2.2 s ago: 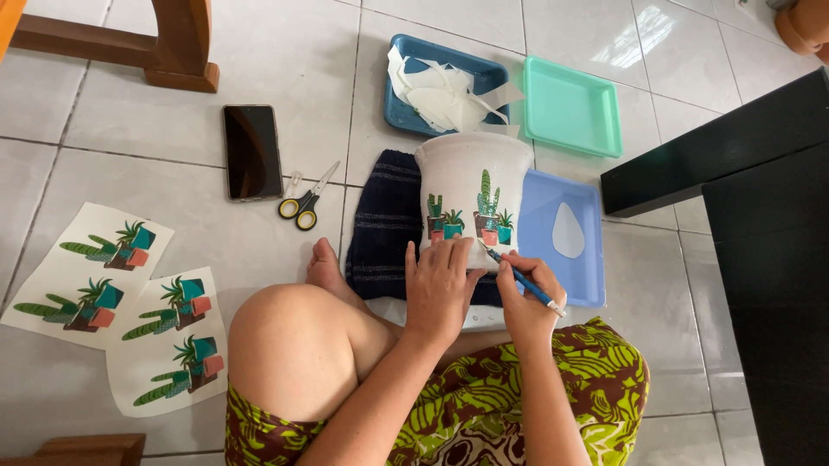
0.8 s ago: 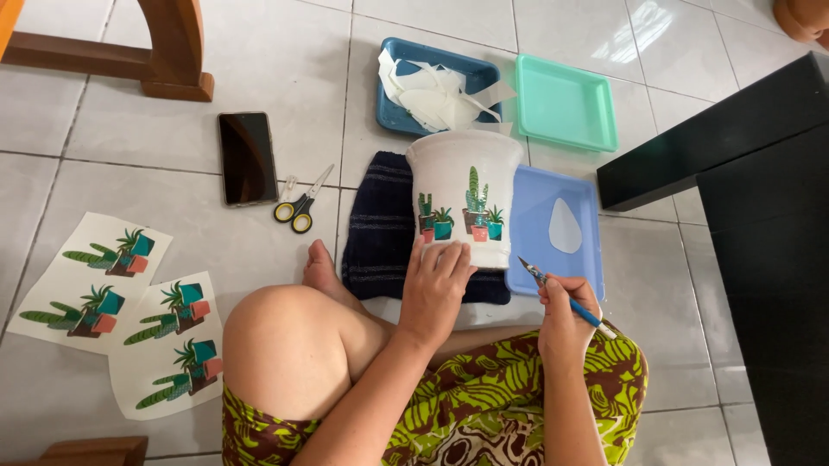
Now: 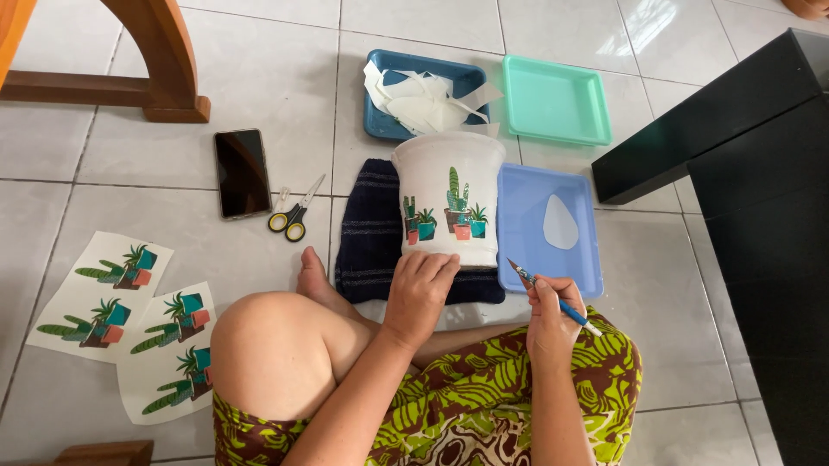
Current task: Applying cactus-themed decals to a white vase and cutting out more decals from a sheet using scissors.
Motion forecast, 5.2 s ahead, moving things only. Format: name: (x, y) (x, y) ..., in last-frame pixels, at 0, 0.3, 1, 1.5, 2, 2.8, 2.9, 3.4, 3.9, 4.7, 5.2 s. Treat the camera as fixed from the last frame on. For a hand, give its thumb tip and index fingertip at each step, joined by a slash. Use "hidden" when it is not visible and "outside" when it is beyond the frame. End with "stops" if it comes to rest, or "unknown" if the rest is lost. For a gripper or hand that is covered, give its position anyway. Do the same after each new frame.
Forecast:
blue craft knife: (556, 298) (556, 301) (596, 252) (595, 232) (590, 236) (512, 237) (502, 241) (502, 243) (511, 243) (474, 287) (508, 260)
left hand: (459, 265)/(459, 257) (432, 249)/(431, 247) (391, 150)/(391, 151) (397, 129)/(404, 119) (411, 115)/(403, 118) (435, 241)/(396, 251) (435, 246)/(396, 250) (438, 244)/(389, 256) (436, 246)/(389, 254) (429, 241)/(392, 249) (435, 239)/(387, 252)
right hand: (540, 283)/(536, 282) (538, 283)/(536, 284) (591, 234)/(584, 234) (591, 215)/(585, 216) (585, 221)/(580, 219) (474, 237)/(475, 231) (467, 243)/(468, 237) (462, 241)/(460, 240) (471, 243)/(469, 243) (455, 266)/(463, 271) (468, 254)/(471, 248)

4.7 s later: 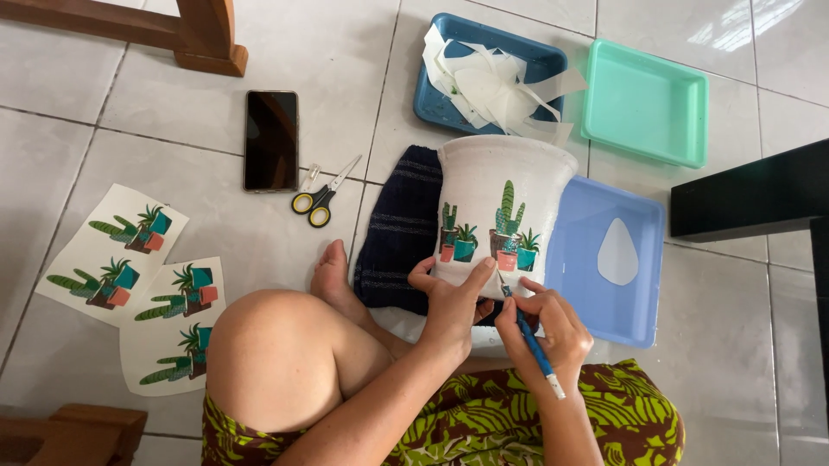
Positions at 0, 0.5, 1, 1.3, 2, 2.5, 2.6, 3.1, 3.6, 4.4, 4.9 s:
blue craft knife: (530, 337) (575, 306) (584, 290) (593, 293) (607, 293) (606, 293) (606, 292) (597, 290) (570, 320) (545, 339) (565, 324)
left hand: (485, 265)/(439, 261) (491, 261)/(432, 260) (491, 262)/(431, 261) (491, 262)/(431, 261) (494, 272)/(433, 261) (485, 268)/(432, 261) (492, 264)/(432, 261) (499, 274)/(432, 263) (501, 265)/(432, 259) stops
right hand: (510, 305)/(520, 315) (527, 288)/(532, 281) (536, 284)/(542, 278) (546, 286)/(550, 283) (578, 283)/(576, 284) (578, 283)/(576, 280) (579, 282)/(576, 281) (561, 279)/(562, 272) (542, 290)/(547, 298) (528, 298)/(535, 314) (539, 294)/(543, 300)

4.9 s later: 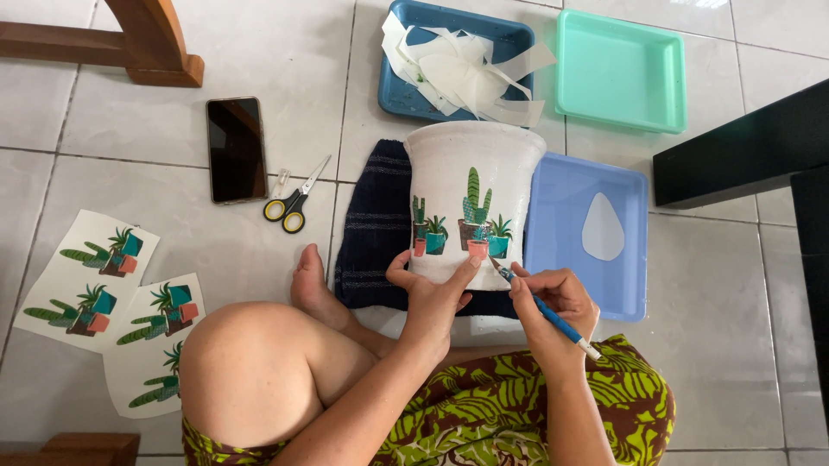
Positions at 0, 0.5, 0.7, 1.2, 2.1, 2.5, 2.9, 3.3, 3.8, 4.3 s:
blue craft knife: (545, 309) (563, 287) (557, 293) (564, 279) (593, 275) (603, 286) (612, 293) (608, 291) (596, 289) (594, 290)
white vase with cactus decals: (471, 205) (471, 203) (469, 203) (468, 205) (470, 206) (483, 215) (487, 212) (480, 208) (495, 216) (492, 212)
left hand: (478, 254)/(408, 254) (477, 257)/(409, 254) (476, 256)/(408, 253) (475, 258)/(409, 255) (508, 292)/(513, 260) (501, 298)/(519, 272) (497, 316)/(499, 288) (440, 269)/(442, 259) (479, 301)/(491, 276) (468, 313)/(489, 287)
right hand: (517, 280)/(522, 286) (522, 270)/(532, 270) (518, 274)/(526, 272) (523, 272)/(534, 266) (563, 260)/(570, 264) (575, 272)/(580, 278) (583, 276)/(588, 282) (585, 275)/(591, 280) (569, 271)/(574, 276) (572, 272)/(577, 279)

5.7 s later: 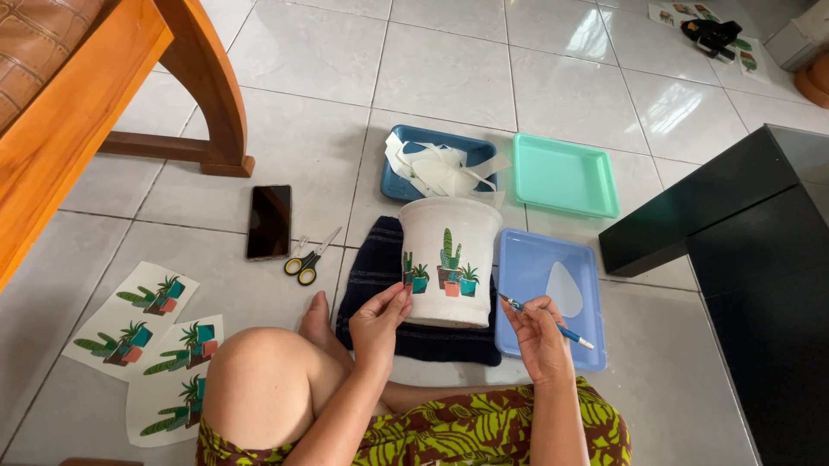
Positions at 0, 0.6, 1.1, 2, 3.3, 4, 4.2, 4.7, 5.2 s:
blue craft knife: (545, 321) (548, 323) (563, 324) (567, 299) (570, 308) (567, 301) (551, 315) (513, 334) (509, 333)
left hand: (402, 296)/(402, 286) (403, 292)/(406, 293) (389, 287)/(387, 277) (408, 188)/(406, 195) (405, 185)/(404, 180) (403, 187)/(404, 187) (432, 195)/(423, 177) (479, 285)/(440, 218) (478, 284)/(438, 218)
right hand: (532, 306)/(535, 311) (534, 305)/(538, 311) (550, 305)/(554, 312) (557, 284)/(556, 287) (560, 289)/(561, 293) (556, 281)/(551, 279) (528, 290)/(531, 291) (492, 309)/(499, 313) (488, 308)/(494, 309)

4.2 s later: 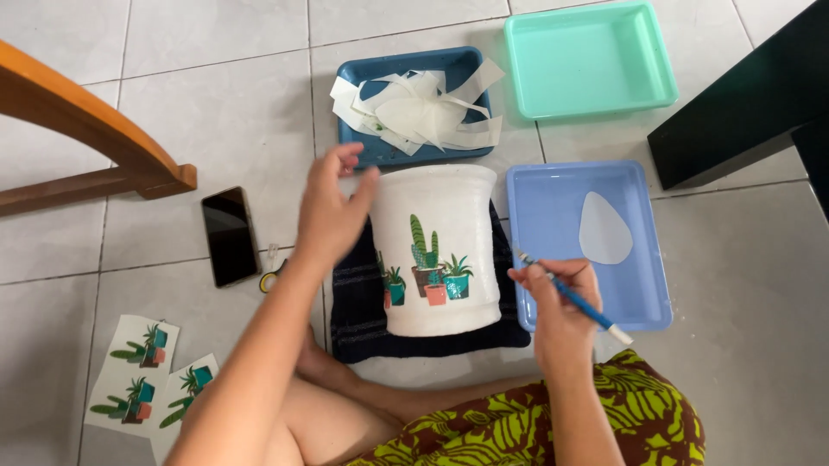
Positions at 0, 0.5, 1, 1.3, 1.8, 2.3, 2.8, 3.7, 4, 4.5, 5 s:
blue craft knife: (573, 296) (523, 333) (516, 332) (506, 340) (507, 360) (556, 293) (551, 293) (556, 290) (568, 287) (543, 285) (541, 281)
left hand: (376, 174)/(361, 150) (464, 283)/(394, 205) (464, 280)/(394, 204) (469, 278)/(394, 203) (468, 276)/(394, 202) (468, 275)/(398, 202) (467, 275)/(398, 201) (485, 299)/(472, 274) (492, 325)/(481, 293) (463, 275)/(448, 263) (455, 282)/(455, 248)
right hand: (536, 266)/(542, 265) (491, 304)/(502, 307) (485, 304)/(494, 304) (478, 305)/(487, 309) (476, 316)/(487, 325) (515, 281)/(518, 275) (501, 288)/(507, 279) (514, 287)/(516, 279) (531, 279)/(533, 273) (500, 274)/(508, 269) (489, 277)/(494, 268)

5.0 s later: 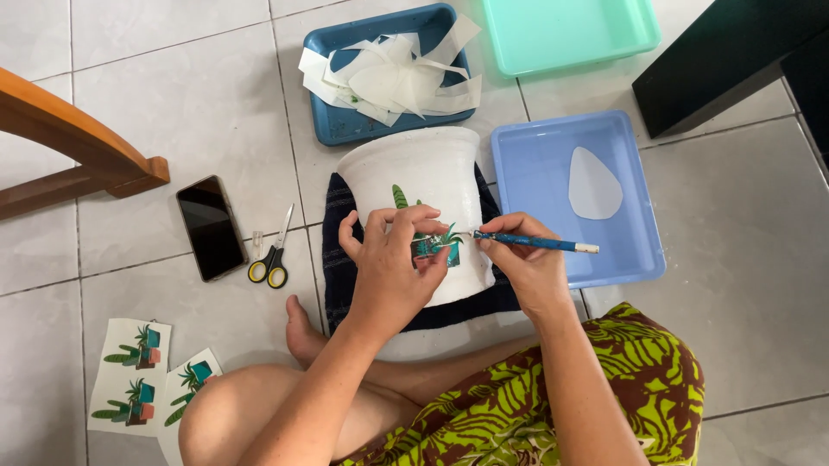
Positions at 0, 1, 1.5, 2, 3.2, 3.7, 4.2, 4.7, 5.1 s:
blue craft knife: (531, 241) (533, 235) (528, 207) (507, 185) (538, 183) (540, 182) (545, 183) (517, 195) (519, 196)
left hand: (443, 249)/(440, 213) (442, 252)/(438, 215) (440, 252)/(439, 213) (439, 255)/(438, 216) (481, 280)/(469, 251) (480, 287)/(473, 261) (475, 289)/(458, 296) (405, 224)/(415, 215) (405, 224)/(409, 223)
right hand: (479, 242)/(483, 232) (488, 241)/(492, 231) (483, 230)/(492, 213) (481, 214)/(487, 192) (509, 198)/(518, 182) (511, 197)/(520, 181) (517, 195)/(527, 181) (478, 225)/(491, 207) (481, 221)/(494, 205)

